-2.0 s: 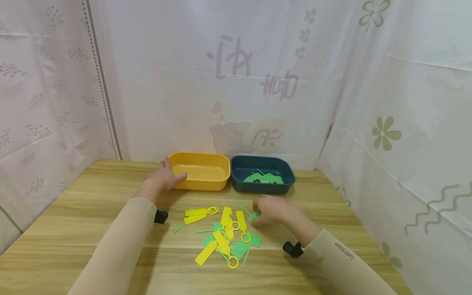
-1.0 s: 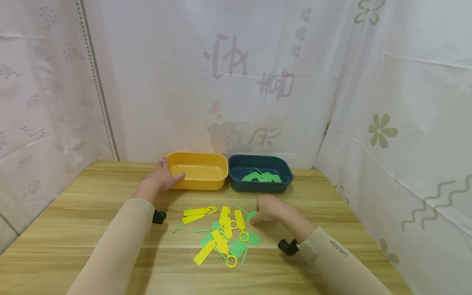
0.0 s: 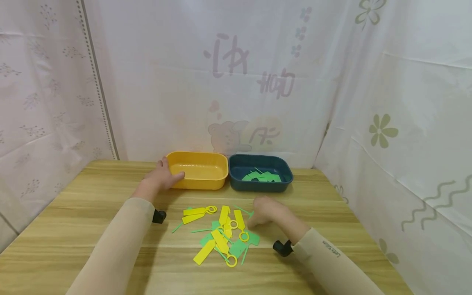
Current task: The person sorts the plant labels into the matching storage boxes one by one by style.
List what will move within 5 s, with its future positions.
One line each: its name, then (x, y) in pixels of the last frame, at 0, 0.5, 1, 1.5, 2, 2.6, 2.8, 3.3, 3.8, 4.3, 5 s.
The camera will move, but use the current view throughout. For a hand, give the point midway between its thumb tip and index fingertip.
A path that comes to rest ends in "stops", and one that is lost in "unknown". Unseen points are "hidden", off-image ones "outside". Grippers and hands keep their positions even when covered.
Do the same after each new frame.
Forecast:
green T-shaped plant label: (250, 215) (250, 214) (250, 214) (251, 212) (254, 195) (265, 161) (268, 156) hidden hidden hidden hidden
right hand: (264, 220) (264, 219) (265, 220) (263, 217) (265, 198) (273, 166) (275, 160) (275, 157) (270, 162) (257, 173) (246, 227)

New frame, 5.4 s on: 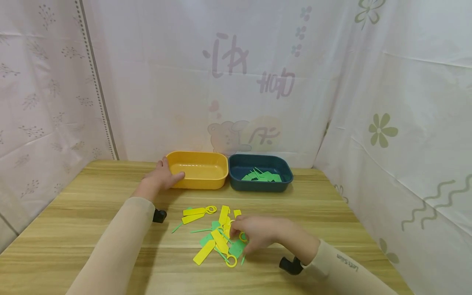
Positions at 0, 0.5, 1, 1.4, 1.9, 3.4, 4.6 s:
green T-shaped plant label: (236, 249) (234, 250) (234, 250) (233, 242) (232, 225) (252, 159) hidden
right hand: (246, 248) (247, 248) (248, 248) (247, 240) (246, 224) (263, 161) (266, 161)

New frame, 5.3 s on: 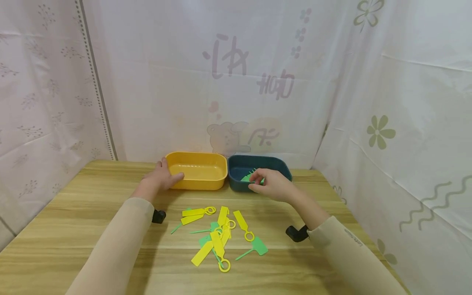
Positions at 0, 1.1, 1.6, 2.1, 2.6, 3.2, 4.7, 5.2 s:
green T-shaped plant label: (258, 247) (258, 247) (260, 248) (257, 243) (260, 241) (255, 194) hidden hidden
right hand: (258, 185) (263, 221) (266, 238) (270, 244) (274, 242) (269, 198) (260, 159) (243, 171)

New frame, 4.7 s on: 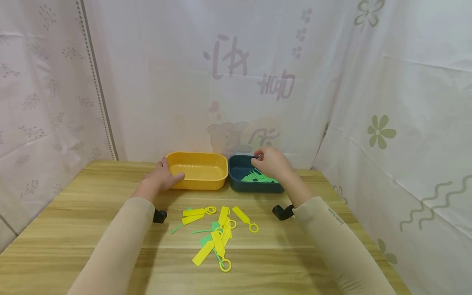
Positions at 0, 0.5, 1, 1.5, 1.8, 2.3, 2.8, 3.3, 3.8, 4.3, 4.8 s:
green T-shaped plant label: (215, 226) (215, 226) (215, 226) (215, 226) (215, 226) (215, 226) (215, 226) (215, 226) (214, 235) (213, 227) (224, 201)
bunch of yellow ring-top plant labels: (221, 235) (221, 235) (221, 235) (220, 240) (231, 232) (243, 222) (247, 220) (248, 216) stops
right hand: (261, 159) (243, 171) (230, 205) (225, 249) (241, 243) (266, 228) (264, 220) (227, 229) (222, 239) (224, 228) (234, 202)

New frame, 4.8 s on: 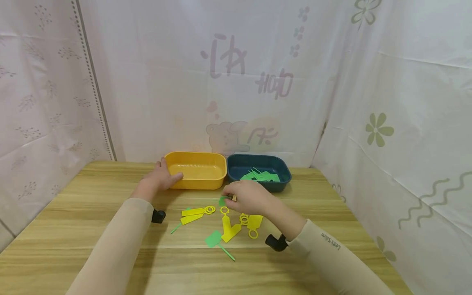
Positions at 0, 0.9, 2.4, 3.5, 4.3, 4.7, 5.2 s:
green T-shaped plant label: (223, 201) (248, 160) hidden hidden hidden hidden hidden
green T-shaped plant label: (214, 239) (214, 239) (214, 239) (214, 239) (201, 241) (201, 219) (208, 188)
right hand: (233, 202) (257, 159) (241, 180) (243, 257) (236, 242) (235, 223) (239, 199)

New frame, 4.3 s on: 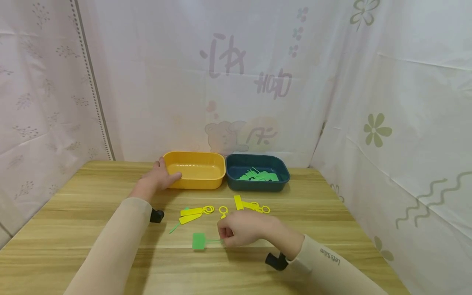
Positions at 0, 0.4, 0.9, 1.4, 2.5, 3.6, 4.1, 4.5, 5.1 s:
green T-shaped plant label: (200, 241) (200, 218) (207, 188) (223, 153) (241, 175) stops
green T-shaped plant label: (186, 209) (186, 209) (186, 209) (186, 209) (186, 209) (186, 209) (186, 209) (186, 209) (177, 225)
pair of yellow ring-top plant labels: (194, 214) (194, 214) (194, 214) (194, 214) (194, 214) (202, 217) (212, 223) (217, 219) (217, 219)
right hand: (234, 241) (234, 223) (238, 198) (247, 171) (254, 161) (229, 217) (229, 213) (208, 214) (184, 228)

